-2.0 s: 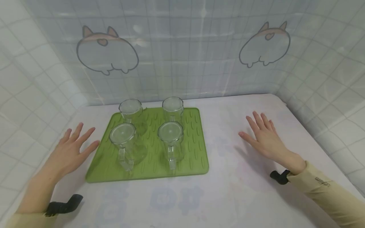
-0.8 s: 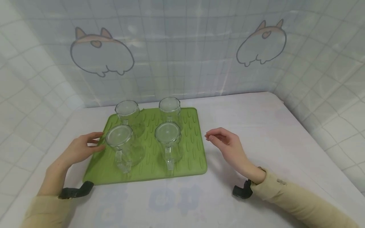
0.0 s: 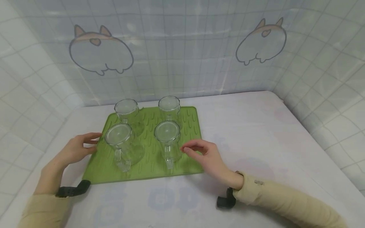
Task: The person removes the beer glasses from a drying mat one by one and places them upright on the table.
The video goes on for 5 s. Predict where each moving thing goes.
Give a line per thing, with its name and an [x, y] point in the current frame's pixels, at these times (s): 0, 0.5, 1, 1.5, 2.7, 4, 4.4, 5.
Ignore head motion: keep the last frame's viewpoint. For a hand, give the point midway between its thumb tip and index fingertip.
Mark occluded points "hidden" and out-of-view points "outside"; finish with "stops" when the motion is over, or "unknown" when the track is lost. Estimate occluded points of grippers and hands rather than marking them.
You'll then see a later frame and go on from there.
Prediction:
clear glass beer mug: [169, 144] [169, 144] [169, 144] [168, 144] [170, 145] [184, 137] [195, 132] [209, 121]
right hand: [178, 150] [167, 156] [160, 158] [159, 155] [161, 156] [177, 151] [188, 144] [202, 132]

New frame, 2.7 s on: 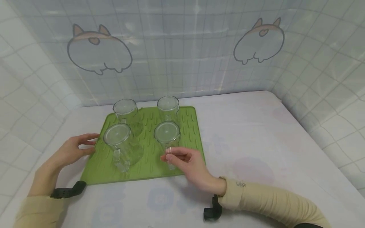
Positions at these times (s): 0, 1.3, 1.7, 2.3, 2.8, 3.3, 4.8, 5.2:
clear glass beer mug: [169, 145] [183, 137] [194, 132] [208, 121] [216, 115] [221, 110] stops
left hand: [91, 143] [91, 142] [91, 142] [91, 142] [90, 142] [90, 142] [90, 141] [87, 130]
right hand: [160, 156] [176, 151] [187, 144] [201, 132] [209, 123] [214, 118] [214, 119] [212, 123]

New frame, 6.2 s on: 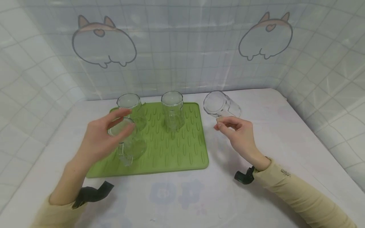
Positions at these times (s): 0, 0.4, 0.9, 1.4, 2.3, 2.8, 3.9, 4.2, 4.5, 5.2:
clear glass beer mug: [222, 108] [221, 108] [220, 109] [218, 109] [213, 112] [210, 114] [206, 110] [204, 108] [203, 106] [201, 100]
left hand: [126, 119] [144, 122] [161, 122] [181, 120] [200, 108] [201, 110] [196, 106] [194, 105] [192, 106] [188, 96]
right hand: [213, 123] [212, 125] [211, 127] [208, 127] [204, 132] [202, 135] [205, 127] [213, 121] [217, 117] [211, 118]

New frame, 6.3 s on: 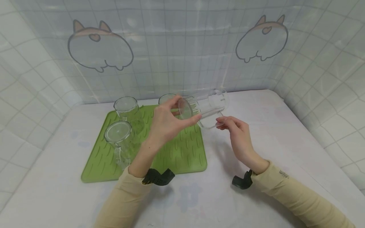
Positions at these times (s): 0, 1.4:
left hand: [190, 110] [194, 119]
right hand: [217, 119] [225, 114]

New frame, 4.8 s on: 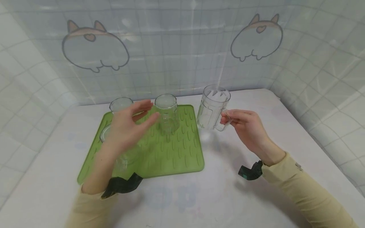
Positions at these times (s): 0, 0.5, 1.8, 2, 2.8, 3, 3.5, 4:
clear glass beer mug: [213, 108] [216, 107] [221, 102] [221, 102] [225, 100] [226, 100] [231, 100] [235, 100]
left hand: [150, 110] [113, 100] [80, 114] [83, 120] [89, 130] stops
right hand: [222, 114] [224, 112] [227, 107] [227, 107] [230, 105] [231, 105] [235, 102] [239, 102]

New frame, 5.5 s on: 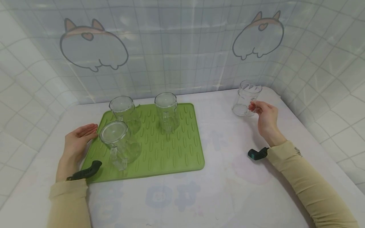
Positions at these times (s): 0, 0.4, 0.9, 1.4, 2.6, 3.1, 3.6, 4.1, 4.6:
right hand: [250, 100] [252, 100] [253, 101] [255, 101] [252, 104] [241, 108] [225, 114] [212, 121] [204, 124]

